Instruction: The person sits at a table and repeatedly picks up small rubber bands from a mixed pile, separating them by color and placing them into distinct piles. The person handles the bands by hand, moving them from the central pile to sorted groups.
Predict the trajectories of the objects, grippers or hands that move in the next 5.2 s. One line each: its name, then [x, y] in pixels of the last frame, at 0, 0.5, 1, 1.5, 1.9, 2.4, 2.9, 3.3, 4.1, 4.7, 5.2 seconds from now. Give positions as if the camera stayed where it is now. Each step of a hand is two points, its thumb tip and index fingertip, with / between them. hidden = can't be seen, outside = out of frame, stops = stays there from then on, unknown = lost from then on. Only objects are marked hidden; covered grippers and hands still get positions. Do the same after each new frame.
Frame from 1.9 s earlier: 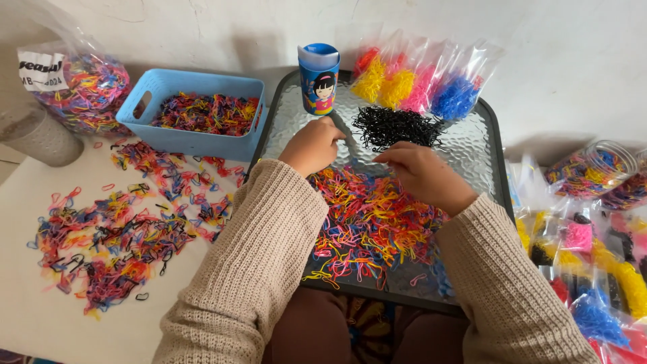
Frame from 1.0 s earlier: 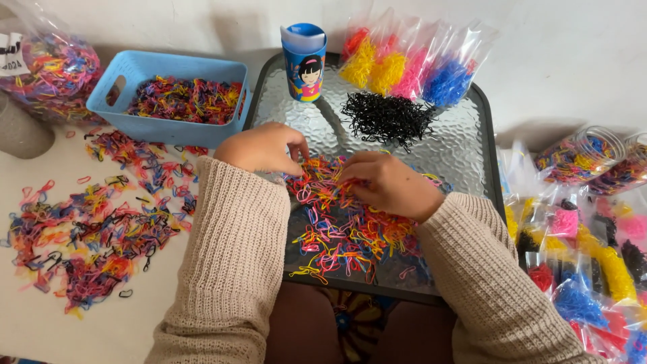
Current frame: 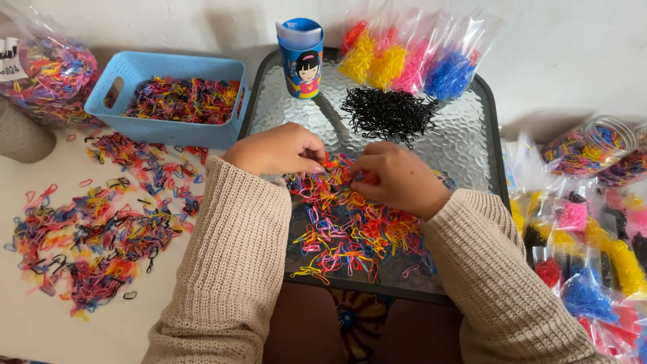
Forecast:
black rubber band: hidden hidden [355, 168] [343, 176] [341, 173] [341, 169] [342, 169] [352, 162] [370, 138] hidden hidden
left hand: [321, 164]/[322, 166] [322, 165]/[322, 169] [317, 168]/[330, 167] [328, 175]/[336, 169] [332, 177]/[338, 168] [330, 176]/[337, 165] [333, 177]/[338, 167] [339, 169]/[338, 166] [339, 172]/[320, 176] [330, 161]/[329, 164] [329, 158]/[332, 161]
right hand: [351, 185]/[351, 174] [359, 171]/[354, 166] [359, 174]/[355, 168] [350, 179]/[347, 171] [346, 175]/[343, 169] [349, 172]/[348, 165] [346, 171]/[344, 166] [357, 165]/[354, 161] [372, 140]/[372, 134] [393, 147]/[385, 126] [402, 146]/[390, 140]

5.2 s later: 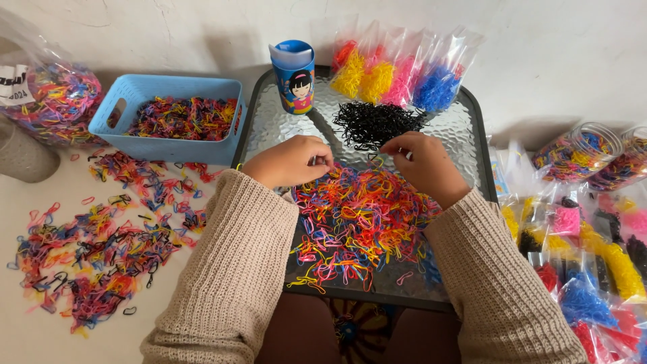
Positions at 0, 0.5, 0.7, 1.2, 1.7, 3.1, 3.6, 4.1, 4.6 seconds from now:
left hand: [325, 167]/[328, 170] [326, 164]/[336, 153] [326, 163]/[336, 150] [335, 161]/[346, 150] [343, 171]/[347, 166] [317, 179]/[313, 171] [327, 172]/[322, 171] [306, 173]/[312, 172] [322, 190]/[324, 174]
right hand: [394, 154]/[383, 148] [389, 155]/[369, 146] [389, 157]/[370, 149] [382, 165]/[359, 166] [386, 162]/[363, 148] [333, 182]/[329, 171] [333, 177]/[332, 170] [327, 187]/[330, 179] [340, 172]/[342, 169]

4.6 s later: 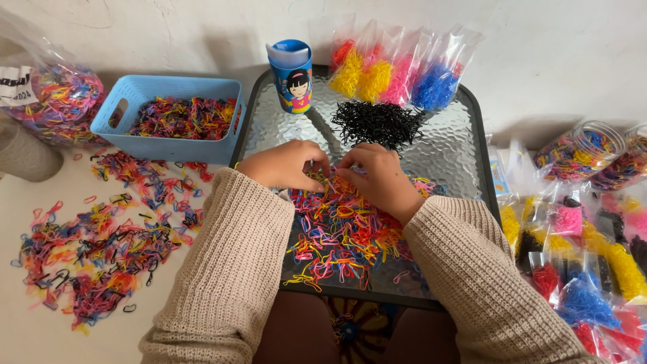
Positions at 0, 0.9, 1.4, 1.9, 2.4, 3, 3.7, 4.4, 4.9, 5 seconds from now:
left hand: [323, 190]/[324, 175] [324, 199]/[328, 191] [328, 179]/[324, 178] [314, 186]/[322, 176] [321, 180]/[324, 172] [326, 172]/[325, 171] [337, 203]/[332, 197] [335, 187]/[336, 190] [337, 181]/[340, 186] [338, 180]/[341, 185]
right hand: [341, 172]/[343, 169] [375, 149]/[371, 142] [341, 186]/[337, 182] [333, 192]/[337, 189] [383, 136]/[377, 126] [344, 240]/[333, 236] [345, 188]/[339, 184] stops

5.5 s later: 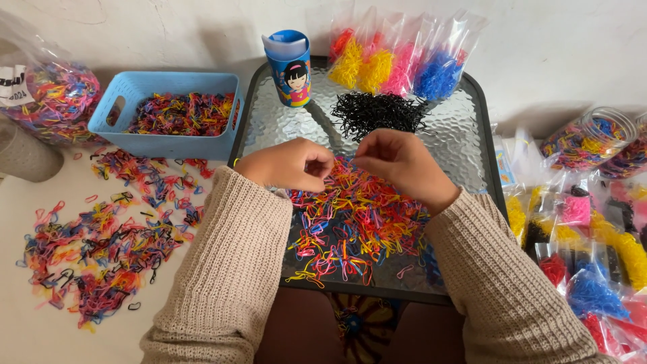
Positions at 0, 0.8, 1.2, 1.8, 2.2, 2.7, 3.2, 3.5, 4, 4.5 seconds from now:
black rubber band: [353, 162] [366, 133] hidden hidden hidden hidden hidden hidden hidden hidden
small tangle of rubber bands: hidden [345, 222] [352, 170] [351, 164] hidden hidden hidden hidden hidden hidden
small clump of colored rubber bands: hidden hidden hidden hidden hidden hidden [351, 252] [347, 227] [350, 181] [355, 180]
left hand: [323, 187]/[322, 183] [341, 223]/[341, 217] [349, 180]/[344, 180] [345, 163]/[341, 164] [338, 171]/[331, 170] [324, 163]/[331, 164] [328, 162]/[329, 165] [332, 163]/[335, 166] [344, 188]/[339, 186] [346, 183]/[342, 182]
right hand: [359, 163]/[355, 159] [372, 137]/[369, 128] [363, 159]/[355, 156] [353, 182]/[348, 170] [365, 161]/[361, 158] [359, 211]/[345, 215] [354, 258]/[352, 246] [350, 225]/[350, 222] [356, 185]/[356, 175] [363, 184]/[364, 173]

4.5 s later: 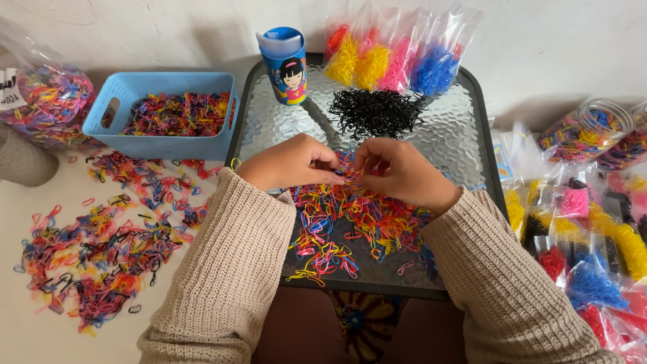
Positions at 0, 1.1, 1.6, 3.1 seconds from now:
left hand: [341, 181]/[337, 180] [336, 180]/[332, 180] [353, 176]/[346, 173] [334, 162]/[340, 160]
right hand: [358, 181]/[358, 171] [355, 169]/[356, 172] [361, 168]/[360, 173] [369, 157]/[365, 155]

